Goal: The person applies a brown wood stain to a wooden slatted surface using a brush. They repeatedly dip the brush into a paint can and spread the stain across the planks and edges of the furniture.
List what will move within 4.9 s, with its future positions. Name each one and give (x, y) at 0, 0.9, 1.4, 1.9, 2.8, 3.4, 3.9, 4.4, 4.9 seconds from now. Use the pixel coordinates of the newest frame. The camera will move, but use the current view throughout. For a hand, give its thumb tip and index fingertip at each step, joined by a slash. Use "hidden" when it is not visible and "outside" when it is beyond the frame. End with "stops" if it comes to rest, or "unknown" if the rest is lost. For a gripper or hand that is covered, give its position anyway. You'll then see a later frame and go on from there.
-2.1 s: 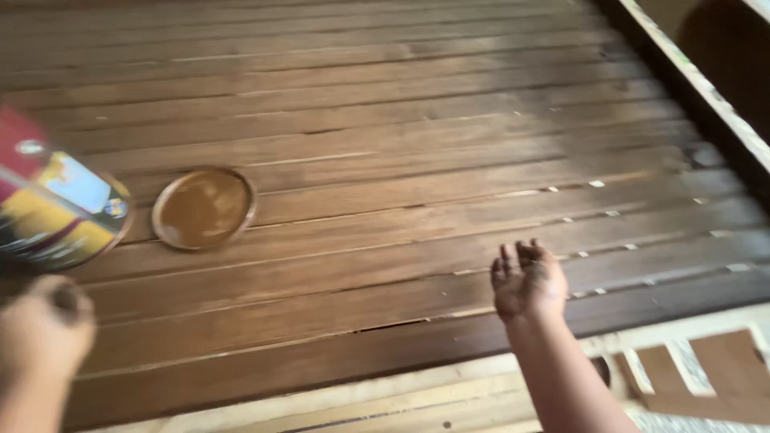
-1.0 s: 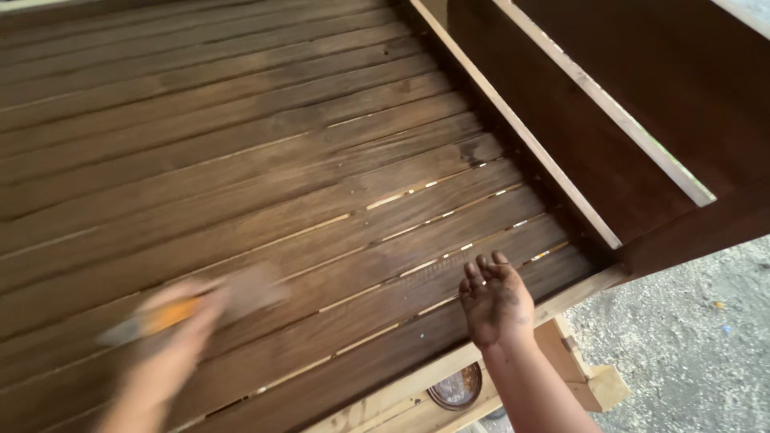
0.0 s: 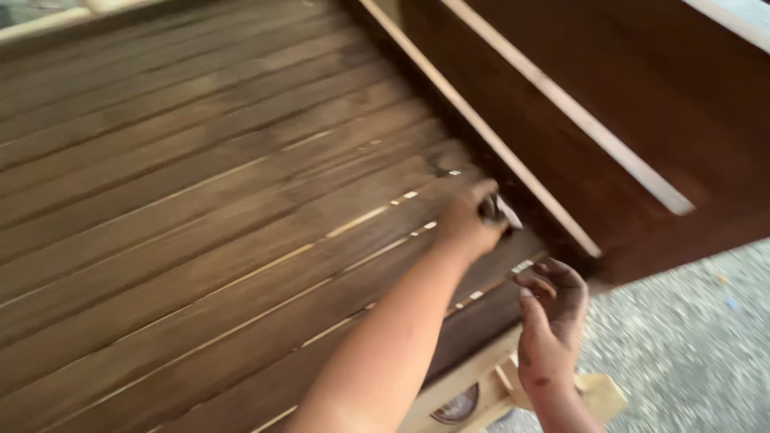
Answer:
paintbrush with orange and grey handle: (496, 210) outside outside (67, 380) outside (437, 171) (427, 182) (140, 308) outside
left hand: (496, 221)/(485, 197) outside outside (80, 380)/(80, 376) outside (441, 170)/(428, 170) (435, 172)/(424, 170) (150, 291)/(143, 282) outside
right hand: (523, 298)/(550, 264) (109, 342)/(108, 302) (88, 340)/(85, 301) (230, 290)/(231, 251) (406, 253)/(423, 219) (510, 275)/(532, 244) (477, 268)/(498, 236) (289, 290)/(295, 251) (101, 353)/(99, 332)

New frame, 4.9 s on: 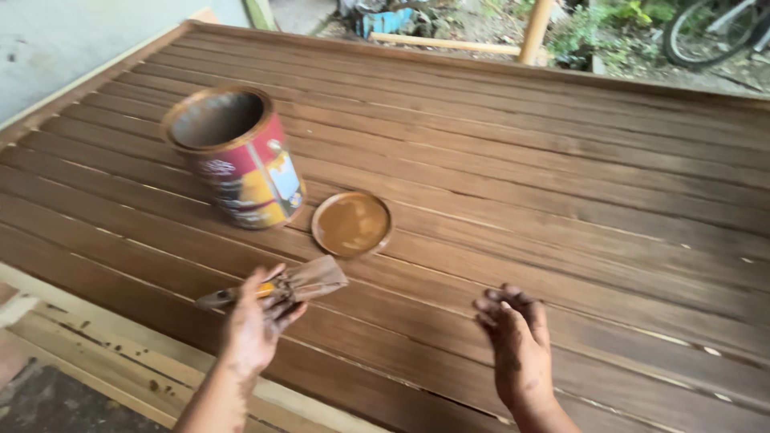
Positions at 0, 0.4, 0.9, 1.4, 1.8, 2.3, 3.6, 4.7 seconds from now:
paintbrush with orange and grey handle: (279, 286) (227, 275) (196, 273) (207, 270) (166, 131) (225, 121) (144, 142) (152, 141)
round stain-coated paint can lid: (351, 225) (351, 225) (344, 219) (355, 188) stops
left hand: (266, 274)/(287, 268) (197, 274)/(222, 271) (167, 276)/(188, 263) (188, 276)/(199, 261) (173, 137)/(163, 119) (235, 137)/(228, 134) (143, 146)/(139, 140) (160, 147)/(154, 139)
right hand: (505, 307)/(506, 291) (367, 281)/(349, 283) (341, 255)/(332, 253) (383, 218)/(381, 218) (402, 246)/(403, 248) (435, 262)/(429, 265) (412, 269)/(407, 272) (341, 274)/(324, 281)

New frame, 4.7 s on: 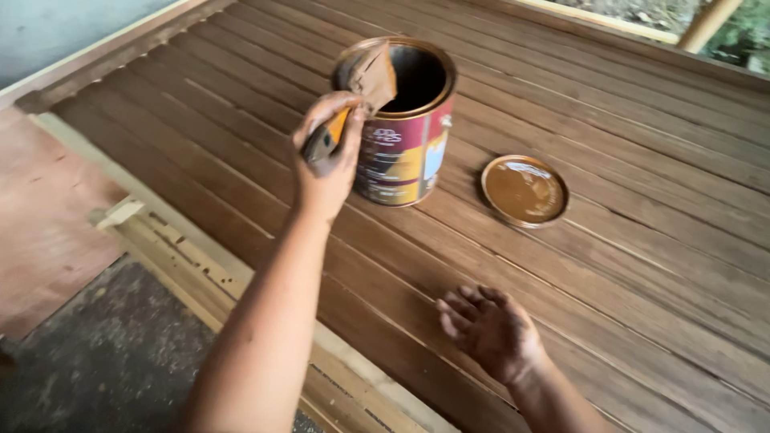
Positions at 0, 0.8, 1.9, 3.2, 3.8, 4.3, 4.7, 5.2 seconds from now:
paintbrush with orange and grey handle: (351, 106) hidden outside outside outside outside outside outside
left hand: (358, 114)/(354, 103) (435, 225)/(438, 227) outside outside outside outside outside outside
right hand: (489, 288)/(464, 289) outside/(625, 417) outside outside outside outside outside outside

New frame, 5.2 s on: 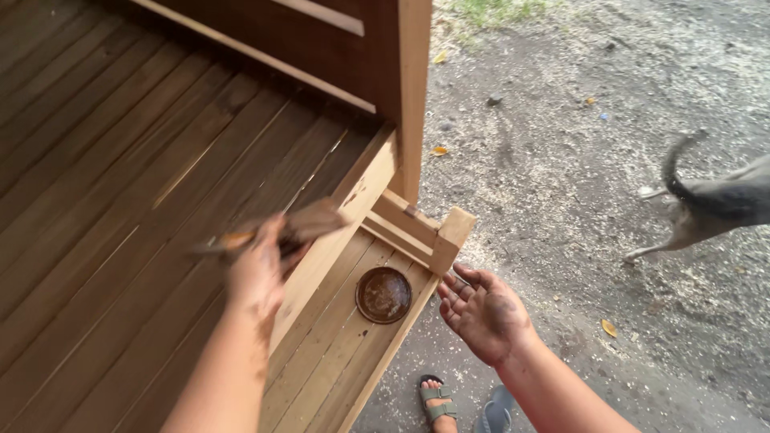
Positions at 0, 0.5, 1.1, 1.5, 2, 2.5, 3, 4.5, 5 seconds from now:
paintbrush with orange and grey handle: (274, 233) (324, 194) (173, 418) outside outside outside outside outside outside
left hand: (279, 217)/(287, 217) (334, 182)/(326, 182) (186, 402)/(188, 393) outside (156, 428)/(162, 424) outside outside outside outside
right hand: (470, 273)/(454, 268) (451, 274)/(437, 271) (372, 298)/(359, 303) (328, 327)/(316, 335) (343, 314)/(328, 323) (294, 346)/(281, 355) (252, 382)/(242, 392) (237, 339)/(228, 359) (187, 365)/(182, 386)

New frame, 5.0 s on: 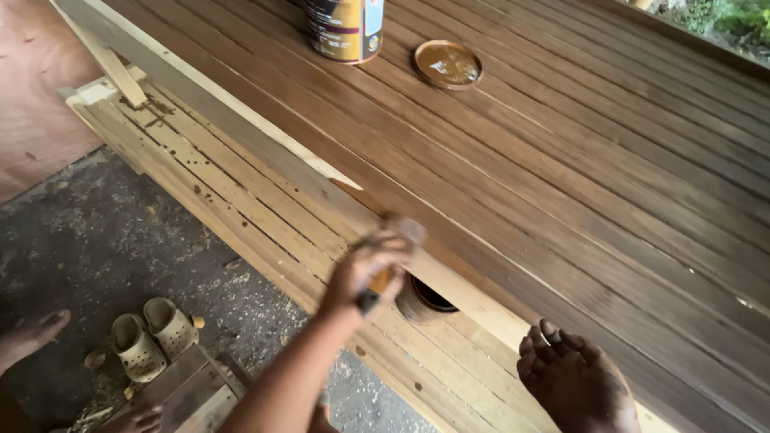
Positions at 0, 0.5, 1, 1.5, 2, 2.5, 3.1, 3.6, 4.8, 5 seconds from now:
paintbrush with orange and grey handle: (387, 265) (299, 188) (265, 162) (195, 99) (239, 136) (110, 29) outside (180, 93) (164, 79) (222, 129)
left hand: (401, 272)/(404, 260) (306, 185)/(309, 170) (277, 158)/(274, 147) (210, 98)/(209, 94) (253, 139)/(250, 128) (129, 28)/(122, 15) outside (185, 94)/(189, 87) (180, 81)/(186, 82) (225, 124)/(231, 121)
right hand: (568, 332)/(545, 325) (472, 241)/(453, 238) (426, 197)/(409, 193) (418, 191)/(403, 187) (383, 151)/(366, 152) (304, 95)/(290, 96) (295, 90)/(280, 92) (305, 92)/(293, 92) stops

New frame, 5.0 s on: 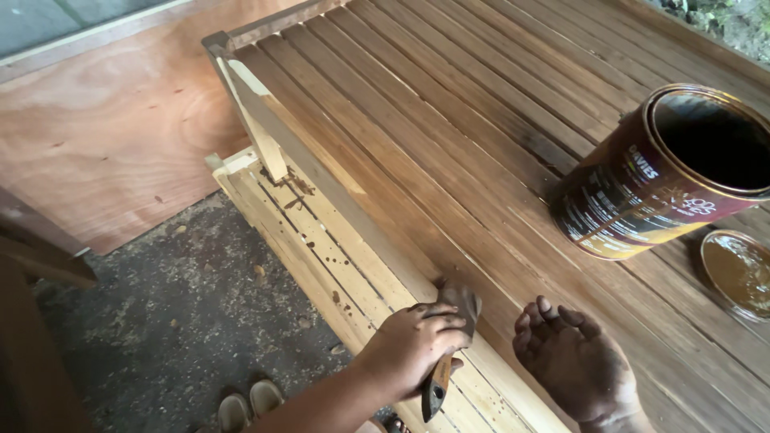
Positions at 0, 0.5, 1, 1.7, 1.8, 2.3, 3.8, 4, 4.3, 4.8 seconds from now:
paintbrush with orange and grey handle: (448, 349) (313, 189) (202, 87) (213, 91) (238, 117) (237, 114) (212, 85) (244, 125) (333, 216) (271, 159)
left hand: (453, 342)/(459, 337) (320, 187)/(326, 183) (217, 69)/(206, 61) (231, 89)/(229, 84) (247, 106)/(244, 99) (244, 107)/(244, 104) (225, 83)/(219, 79) (258, 126)/(255, 118) (342, 206)/(338, 204) (285, 158)/(283, 154)
right hand: (564, 313)/(545, 305) (538, 257)/(518, 251) (464, 201)/(445, 195) (451, 186)/(436, 181) (451, 187)/(437, 182) (429, 160)/(412, 153) (428, 180)/(427, 172) (427, 202)/(438, 189) (441, 243)/(456, 217) (455, 272)/(470, 244)

